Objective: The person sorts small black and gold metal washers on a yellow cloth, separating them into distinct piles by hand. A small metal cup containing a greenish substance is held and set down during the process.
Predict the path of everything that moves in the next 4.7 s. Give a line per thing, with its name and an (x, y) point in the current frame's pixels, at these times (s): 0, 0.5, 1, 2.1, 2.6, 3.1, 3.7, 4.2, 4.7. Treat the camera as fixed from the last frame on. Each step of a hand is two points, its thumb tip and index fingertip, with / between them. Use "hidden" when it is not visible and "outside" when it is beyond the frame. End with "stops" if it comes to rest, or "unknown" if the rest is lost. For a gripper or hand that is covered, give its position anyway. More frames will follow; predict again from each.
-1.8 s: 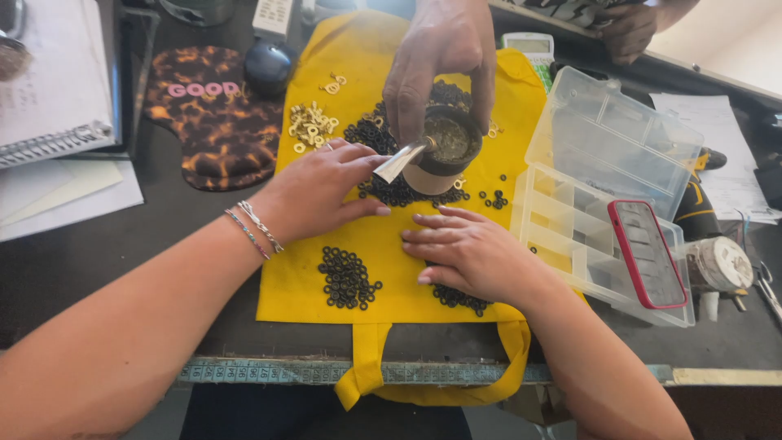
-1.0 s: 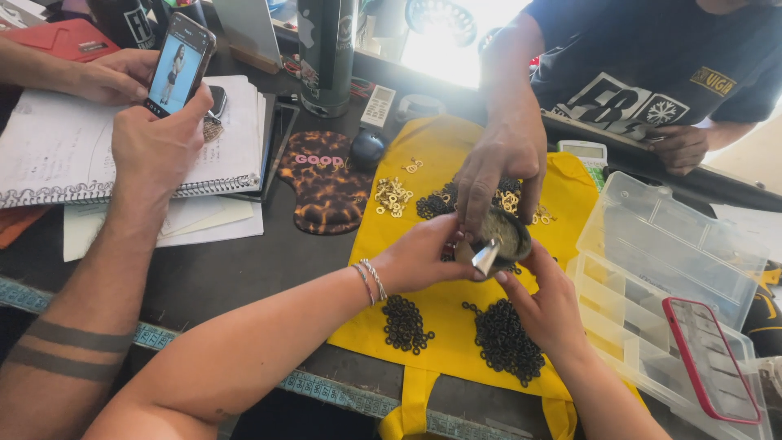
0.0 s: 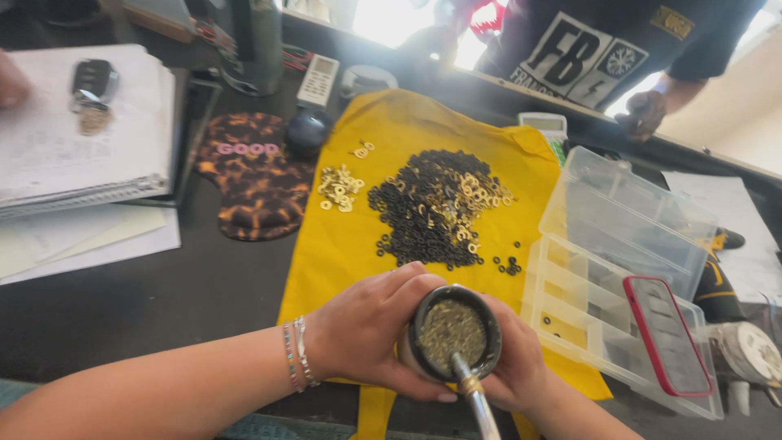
mate cup with metal straw: (451, 335) (456, 360) (459, 367) (405, 239) (349, 227) (351, 230) (349, 223) stops
left hand: (446, 400)/(446, 299) (445, 403)/(453, 303) (442, 404)/(454, 306) (401, 289)/(410, 220) (346, 273)/(356, 203) (338, 277)/(356, 201) (340, 265)/(359, 192) (335, 266)/(364, 183) (328, 268)/(374, 147)
right hand: (462, 377)/(467, 298) (483, 398)/(472, 315) (477, 383)/(474, 318) (466, 286)/(470, 244) (472, 276)/(468, 263) (471, 279)/(465, 265) (494, 263)/(487, 253) (487, 271)/(484, 261) (494, 272)/(481, 266)

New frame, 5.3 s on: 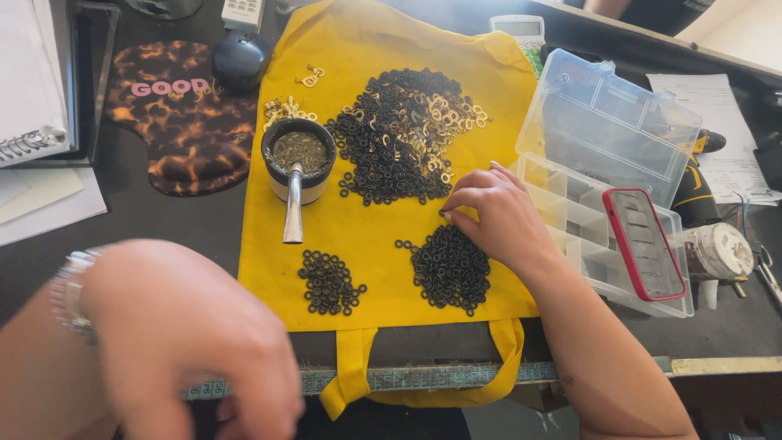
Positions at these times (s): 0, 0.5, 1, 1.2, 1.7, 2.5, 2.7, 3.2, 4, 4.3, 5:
left hand: outside/(301, 427) (362, 262)/(378, 246) (359, 283)/(361, 205) (361, 288)/(364, 206) (360, 295)/(365, 208) (362, 299)/(379, 220) (363, 297)/(381, 221) (360, 295)/(376, 219) (357, 295)/(375, 219) (358, 294)/(374, 217) (369, 293)/(372, 207)
right hand: (446, 217)/(445, 212) (470, 213)/(445, 223) (459, 221)/(431, 224) (453, 227)/(427, 233) (449, 223)/(419, 218) (486, 214)/(457, 212) (490, 196)/(462, 186) (487, 199)/(468, 202) (504, 185)/(475, 183) (501, 194)/(479, 202) (451, 213)/(430, 213)

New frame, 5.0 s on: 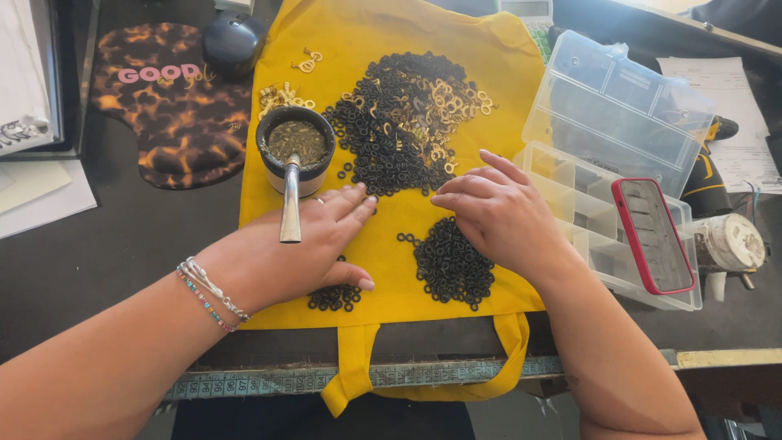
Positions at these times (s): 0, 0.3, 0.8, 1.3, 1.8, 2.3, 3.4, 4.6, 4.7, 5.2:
left hand: (369, 288)/(373, 199) (368, 291)/(369, 210) (372, 299)/(384, 224) (374, 300)/(388, 232) (372, 289)/(379, 216) (369, 278)/(372, 194) (374, 289)/(385, 215) (380, 284)/(386, 211) (379, 285)/(386, 214) (380, 293)/(384, 227)
right hand: (455, 204)/(432, 205) (450, 208)/(432, 207) (438, 225)/(412, 227) (436, 231)/(406, 228) (430, 247)/(411, 248) (456, 246)/(408, 236) (442, 237)/(410, 223) (414, 256)/(395, 238) (418, 254)/(398, 235) (444, 241)/(420, 245)

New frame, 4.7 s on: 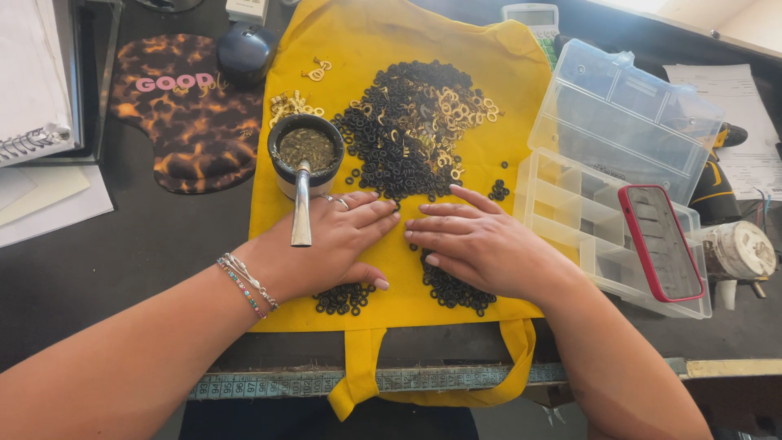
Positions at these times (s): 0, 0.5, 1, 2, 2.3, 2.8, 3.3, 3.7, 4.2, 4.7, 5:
left hand: (386, 290)/(393, 219) (386, 298)/(390, 233) (378, 281)/(380, 216) (352, 316)/(367, 251) (350, 316)/(362, 260) (380, 296)/(389, 233) (385, 287)/(385, 214) (381, 283)/(380, 210) (386, 314)/(393, 251) (383, 299)/(379, 224) (378, 292)/(372, 216)
right hand: (424, 259)/(404, 241) (450, 247)/(426, 250) (434, 240)/(413, 241) (452, 224)/(435, 223) (445, 229)/(419, 219) (454, 233)/(440, 239) (430, 241)/(397, 233) (453, 251)/(420, 253) (473, 211)/(448, 201) (467, 215)/(445, 206) (467, 219)/(447, 208)

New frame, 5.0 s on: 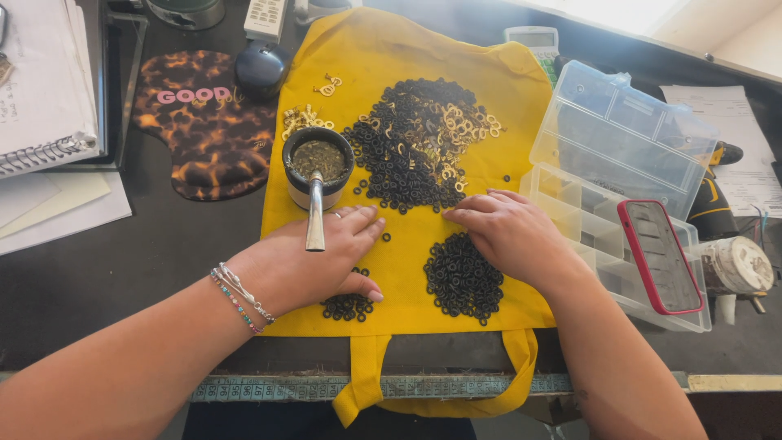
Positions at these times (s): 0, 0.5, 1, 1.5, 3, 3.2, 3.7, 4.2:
left hand: (384, 299)/(378, 225) (393, 297)/(394, 224) (384, 307)/(384, 235) (381, 320)/(389, 244) (379, 297)/(372, 219) stops
right hand: (471, 229)/(451, 219) (468, 228)/(448, 217) (452, 238)/(419, 237) (449, 242)/(422, 241) (500, 230)/(479, 217) (499, 225)/(486, 209) (513, 236)/(499, 247) (511, 227)/(497, 222)

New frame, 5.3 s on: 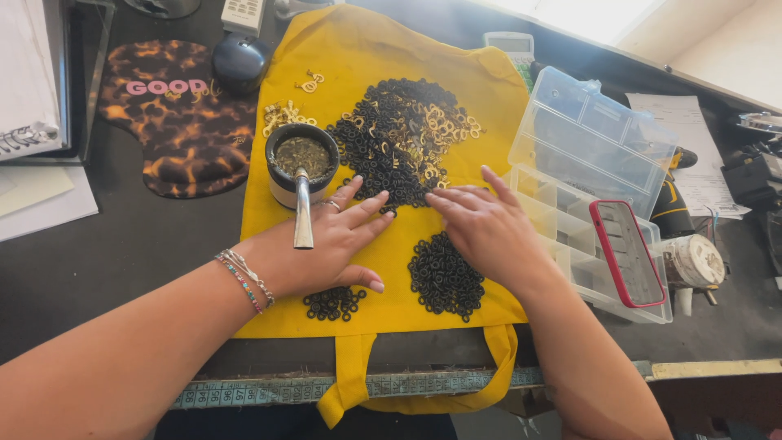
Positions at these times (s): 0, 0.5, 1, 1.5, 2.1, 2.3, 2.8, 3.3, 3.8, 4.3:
left hand: (385, 293)/(386, 217) (380, 289)/(382, 228) (373, 293)/(376, 232) (379, 287)/(383, 231) (378, 289)/(382, 229) (373, 288)/(373, 226) (367, 275)/(366, 223) (360, 253)/(357, 219) (376, 283)/(376, 223) (372, 292)/(376, 235)
right hand: (444, 221)/(428, 202) (435, 233)/(409, 217) (429, 231)/(405, 228) (430, 235)/(401, 241) (426, 233)/(397, 229) (428, 237)/(401, 235) (422, 239)/(394, 228) (402, 279)/(388, 254) (414, 277)/(407, 254) (408, 252)/(402, 219)

